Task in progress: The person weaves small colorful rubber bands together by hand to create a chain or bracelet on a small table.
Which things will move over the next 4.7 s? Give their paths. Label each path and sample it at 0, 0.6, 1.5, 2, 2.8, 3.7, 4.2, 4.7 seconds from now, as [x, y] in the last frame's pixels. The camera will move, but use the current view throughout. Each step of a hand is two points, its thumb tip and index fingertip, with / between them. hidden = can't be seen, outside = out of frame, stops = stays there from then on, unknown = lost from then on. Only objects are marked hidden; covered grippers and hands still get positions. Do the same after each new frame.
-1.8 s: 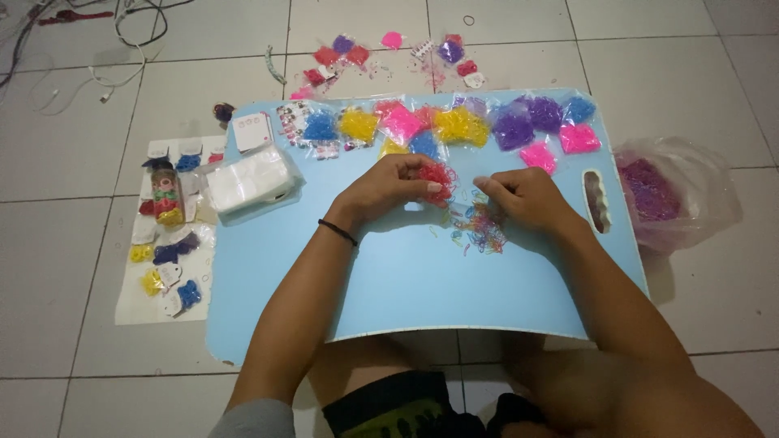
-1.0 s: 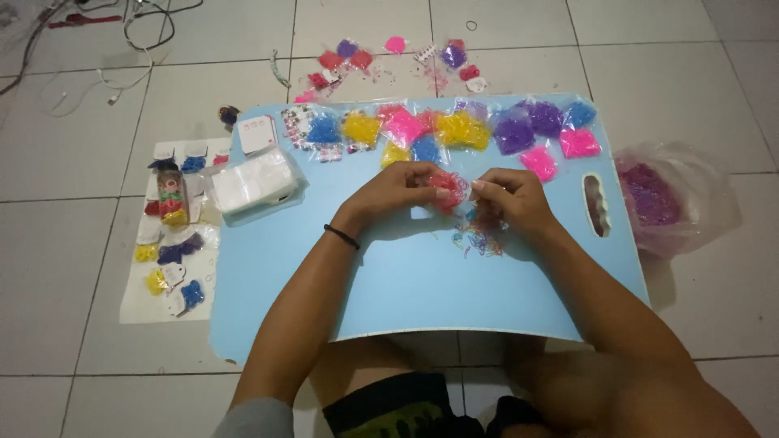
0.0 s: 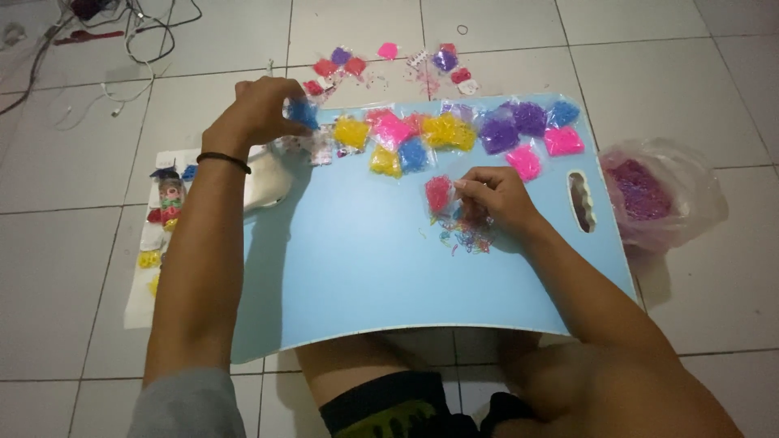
small clear bag of blue rubber bands: [302, 114] [308, 129] stops
left hand: [301, 137]/[301, 102] [312, 143]/[308, 117] [452, 221]/[448, 151] [441, 207]/[441, 165] [446, 214]/[446, 177] [435, 208]/[437, 182] stops
right hand: [458, 184]/[457, 201] [459, 181]/[455, 199] [455, 191]/[454, 206] [473, 190]/[485, 165] [446, 210]/[443, 201] [491, 176]/[486, 171] [490, 179]/[492, 180] [466, 181]/[458, 181]

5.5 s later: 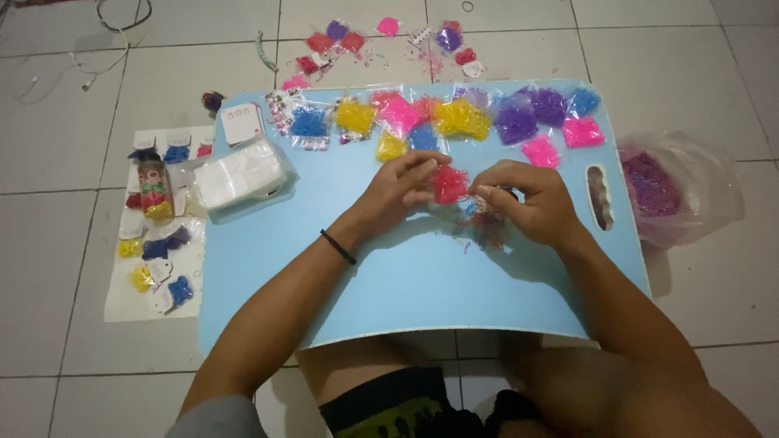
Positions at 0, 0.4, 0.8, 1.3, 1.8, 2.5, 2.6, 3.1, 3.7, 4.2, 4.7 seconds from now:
left hand: [436, 167]/[447, 158] [448, 187]/[449, 175] [450, 188]/[450, 174] [450, 188]/[449, 173] [452, 189]/[453, 173] [447, 188]/[450, 172] [451, 186]/[452, 170] [449, 189]/[449, 169] [449, 182]/[451, 175] [448, 183]/[452, 178] [442, 184]/[444, 183]
right hand: [483, 188]/[473, 191] [474, 199]/[467, 199] [471, 202]/[457, 175] [479, 202]/[467, 186] [478, 201]/[464, 183] [476, 203]/[468, 191] [473, 204]/[465, 198] [477, 199]/[473, 190] [484, 190]/[474, 185] stops

